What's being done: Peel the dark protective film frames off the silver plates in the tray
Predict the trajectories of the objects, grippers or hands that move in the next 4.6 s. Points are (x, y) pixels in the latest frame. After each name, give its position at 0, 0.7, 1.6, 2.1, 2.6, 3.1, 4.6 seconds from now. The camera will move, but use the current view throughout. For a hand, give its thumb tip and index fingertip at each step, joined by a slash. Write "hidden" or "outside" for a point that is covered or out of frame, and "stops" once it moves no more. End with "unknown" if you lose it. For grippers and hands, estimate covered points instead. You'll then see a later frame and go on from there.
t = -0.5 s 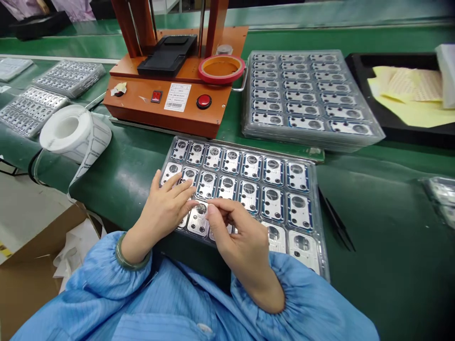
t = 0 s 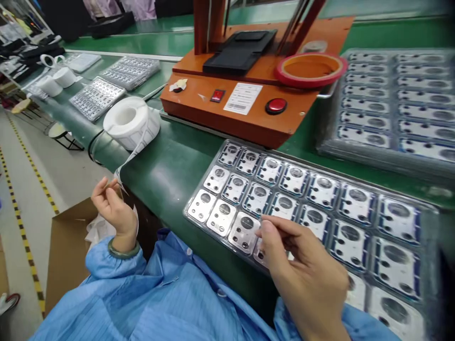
dark film frame: hidden hidden hidden hidden (173, 186) (229, 209) (228, 172)
white backing strip of film roll: (128, 162) hidden (121, 173) (123, 168) (125, 164) stops
right hand: (265, 225)/(261, 219) (247, 223)/(245, 217) (242, 236)/(239, 228) (245, 240)/(236, 235) (249, 239)/(240, 232) (242, 228)/(239, 234) (236, 179)/(234, 184)

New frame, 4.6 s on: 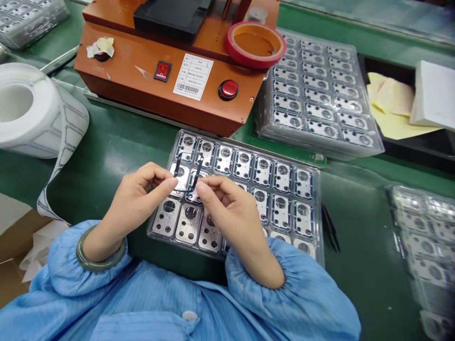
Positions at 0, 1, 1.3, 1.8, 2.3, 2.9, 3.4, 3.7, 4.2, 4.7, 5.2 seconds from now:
dark film frame: (187, 176) (179, 181) (178, 181) stops
left hand: (177, 182)/(173, 186) (170, 183)/(169, 184) (169, 183)/(169, 186) (168, 183)/(168, 185) (169, 183)/(170, 185) (169, 183)/(170, 184) (169, 183)/(170, 185) (169, 183)/(170, 184) (168, 183)/(170, 183) (164, 187)/(169, 183) (166, 186)/(165, 182)
right hand: (197, 184)/(194, 186) (185, 189)/(184, 196) (184, 190)/(183, 196) (183, 190)/(184, 196) (183, 190)/(182, 196) (185, 189)/(184, 196) (184, 191)/(184, 195) stops

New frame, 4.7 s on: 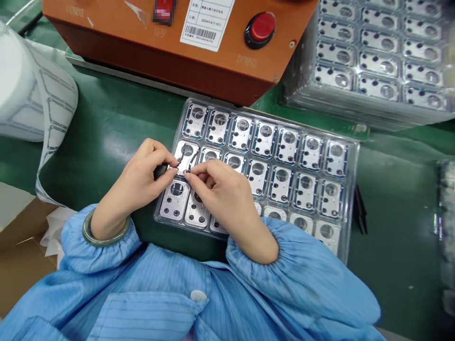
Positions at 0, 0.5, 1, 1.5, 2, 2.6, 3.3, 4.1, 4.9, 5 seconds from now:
silver plate: (185, 158) (185, 158) (204, 172) (236, 187) (231, 193) (217, 202) (209, 219) (213, 222) (234, 232) (235, 233)
dark film frame: (183, 164) (184, 163) (203, 180) (234, 195) (231, 200) (217, 208) (211, 222) (215, 225) (235, 234) (236, 234)
left hand: (171, 170)/(176, 165) (173, 169)/(172, 164) (188, 194)/(189, 192) (206, 209)/(204, 202) (204, 206)/(206, 182) (200, 199)/(199, 185) (189, 202)/(190, 196) (188, 208)/(193, 208) (220, 222)/(219, 226) (220, 223)/(220, 228)
right hand: (190, 175)/(192, 179) (191, 174)/(193, 178) (217, 200)/(219, 205) (240, 215)/(250, 224) (238, 219)/(248, 228) (228, 226)/(234, 235) (226, 239)/(229, 243) (262, 266)/(260, 238) (256, 233)/(251, 249) (258, 235)/(249, 250)

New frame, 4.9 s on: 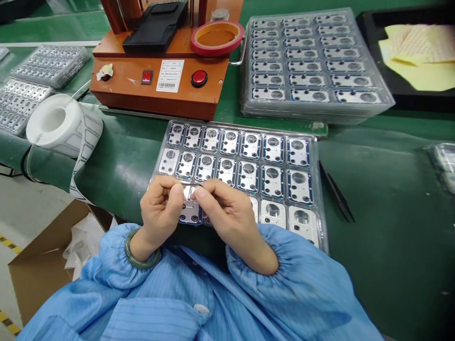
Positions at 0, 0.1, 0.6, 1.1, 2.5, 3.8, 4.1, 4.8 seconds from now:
silver plate: (186, 192) (187, 193) (179, 191) (173, 199) (167, 160) stops
dark film frame: (187, 193) (188, 194) (180, 192) (174, 199) (167, 162) stops
white backing strip of film roll: (76, 172) (76, 172) (76, 172) (76, 172) (76, 172) hidden (80, 184) (72, 180)
left hand: (178, 186)/(180, 192) (178, 188)/(181, 193) (167, 174)/(172, 181) (166, 182)/(167, 190) (163, 149)/(165, 147) unknown
right hand: (197, 189)/(199, 205) (197, 189)/(197, 204) (185, 194)/(194, 206) (179, 203)/(190, 217) (183, 192)/(182, 196) (183, 185)/(188, 185) (183, 186)/(188, 186) (184, 190)/(186, 189)

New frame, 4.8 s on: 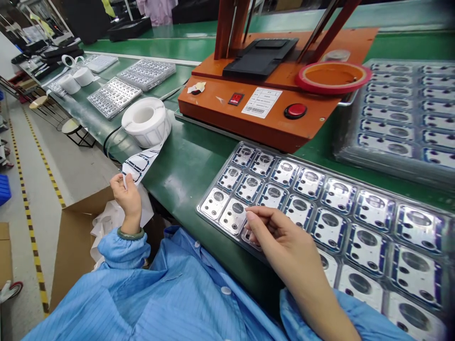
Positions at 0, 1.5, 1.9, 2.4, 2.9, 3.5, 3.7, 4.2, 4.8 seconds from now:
dark film frame: (131, 172) (238, 207) (235, 207) (236, 205) (221, 205) (216, 203) stops
left hand: (129, 175)/(122, 175) (229, 207)/(228, 195) (212, 197)/(215, 185) (219, 202)/(219, 205) (211, 202)/(208, 205) stops
right hand: (248, 215)/(245, 214) (257, 220)/(253, 217) (260, 219)/(257, 230) (244, 214)/(244, 224) (234, 213)/(230, 221) (220, 213)/(218, 219) stops

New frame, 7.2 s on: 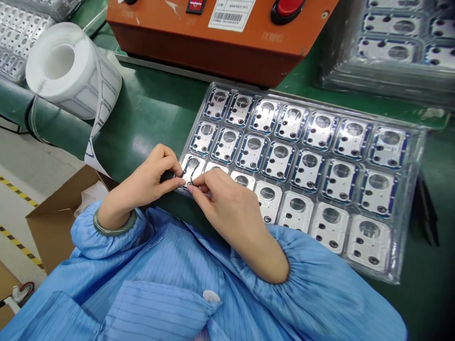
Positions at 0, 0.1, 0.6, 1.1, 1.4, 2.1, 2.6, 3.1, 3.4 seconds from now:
silver plate: (191, 171) (190, 171) (198, 173) (220, 167) (217, 167) (207, 174) (194, 180) (187, 184) (184, 187)
dark film frame: (190, 174) (189, 174) (196, 175) (215, 174) (211, 173) (203, 178) (193, 183) (186, 188) (184, 189)
left hand: (181, 180)/(179, 177) (181, 180)/(179, 177) (178, 185)/(184, 179) (178, 188)/(155, 154) (187, 176)/(195, 172) (187, 179)/(188, 177) (180, 174)/(183, 179) (170, 174)/(175, 183) (169, 171)/(172, 183)
right hand: (193, 187)/(196, 188) (194, 187)/(195, 186) (204, 191)/(207, 191) (216, 195)/(221, 194) (216, 194)/(218, 195) (209, 198)/(212, 201) (201, 202)/(203, 208) (198, 207)/(197, 212) (199, 208)/(198, 208)

